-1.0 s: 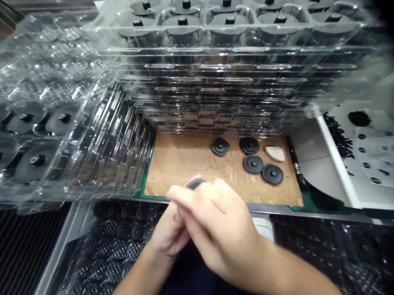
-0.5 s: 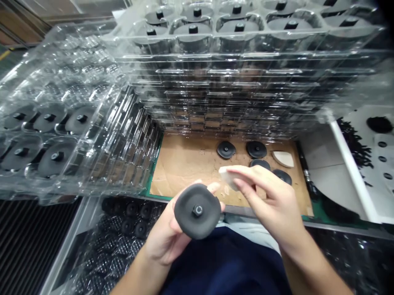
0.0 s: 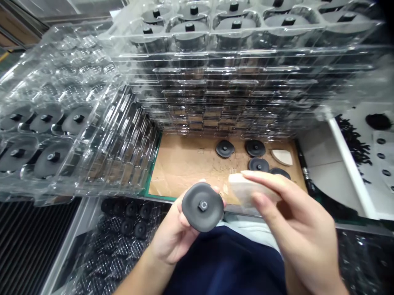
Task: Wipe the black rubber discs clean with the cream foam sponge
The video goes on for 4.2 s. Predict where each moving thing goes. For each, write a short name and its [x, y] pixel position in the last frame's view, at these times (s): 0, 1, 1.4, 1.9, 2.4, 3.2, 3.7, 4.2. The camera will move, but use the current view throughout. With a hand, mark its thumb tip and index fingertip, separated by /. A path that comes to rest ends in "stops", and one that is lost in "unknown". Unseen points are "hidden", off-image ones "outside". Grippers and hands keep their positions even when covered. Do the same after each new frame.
black rubber disc: [203, 206] [199, 198] [200, 202] [206, 211] [204, 209] [192, 200] [203, 208] hidden
cream foam sponge: [248, 191] [241, 192] [201, 211] [211, 190] [195, 181] [193, 212] [216, 200] [182, 209]
left hand: [199, 218]/[208, 184] [203, 215]/[198, 178] [207, 212]/[204, 184] [214, 220]/[211, 192] [203, 206]/[209, 192] [200, 204]/[201, 184] [207, 222]/[206, 191] unknown
right hand: [240, 197]/[229, 182] [240, 191]/[234, 180] [201, 210]/[187, 204] [221, 201]/[204, 195] [206, 185]/[192, 185] [190, 206]/[179, 204] [223, 203]/[209, 198] [207, 197]/[189, 204]

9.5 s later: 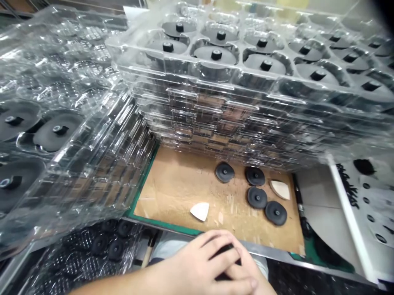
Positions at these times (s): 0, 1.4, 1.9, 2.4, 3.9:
black rubber disc: hidden [178, 237] [218, 268] hidden [204, 281]
cream foam sponge: [200, 211] [180, 277] [232, 251] [225, 233] outside
left hand: [226, 284]/[263, 288] [179, 256]/[189, 209] outside/[215, 228] unknown
right hand: [210, 254]/[207, 235] [176, 264]/[158, 262] [241, 270]/[221, 260] [241, 247]/[220, 242] outside/[216, 293]

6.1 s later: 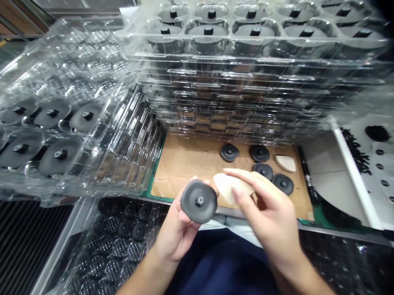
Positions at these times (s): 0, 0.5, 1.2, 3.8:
black rubber disc: [199, 202] [204, 203] [211, 205] [206, 215]
cream foam sponge: [230, 188] [189, 222] [245, 204] [184, 193]
right hand: [227, 191]/[218, 179] [208, 228]/[189, 218] [245, 202]/[240, 193] [209, 192]/[186, 195]

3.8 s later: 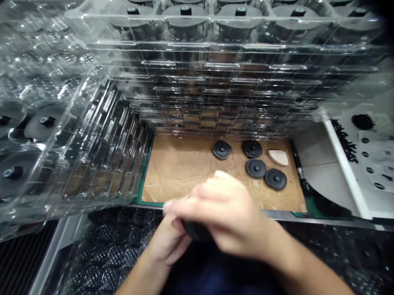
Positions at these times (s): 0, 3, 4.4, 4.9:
black rubber disc: [198, 225] hidden [201, 233] [193, 220]
cream foam sponge: [169, 208] [166, 226] [201, 220] [217, 192]
right hand: [197, 205]/[172, 209] [202, 219]/[180, 223] [225, 224]/[201, 224] [220, 190]/[213, 186]

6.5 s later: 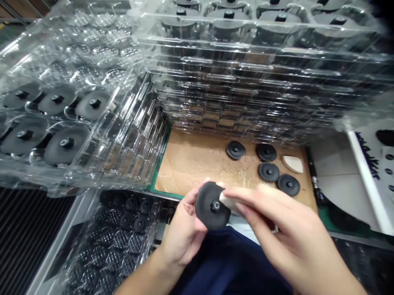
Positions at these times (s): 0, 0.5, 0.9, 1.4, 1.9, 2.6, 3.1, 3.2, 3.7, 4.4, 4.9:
black rubber disc: [213, 206] [219, 206] [224, 207] [216, 205] [210, 223] [231, 243] [265, 240] [271, 240] [269, 233] [260, 236] [254, 243]
cream foam sponge: [230, 202] [226, 188] [224, 183] stops
right hand: [239, 209]/[221, 202] [238, 210]/[216, 215] [231, 182]/[224, 176] [232, 195]/[222, 194] [222, 230]/[219, 226] [242, 259]/[246, 256] [277, 251]/[276, 253] [280, 251]/[280, 254] [277, 239]/[280, 247] [273, 257]/[271, 253] [266, 268]/[267, 256]

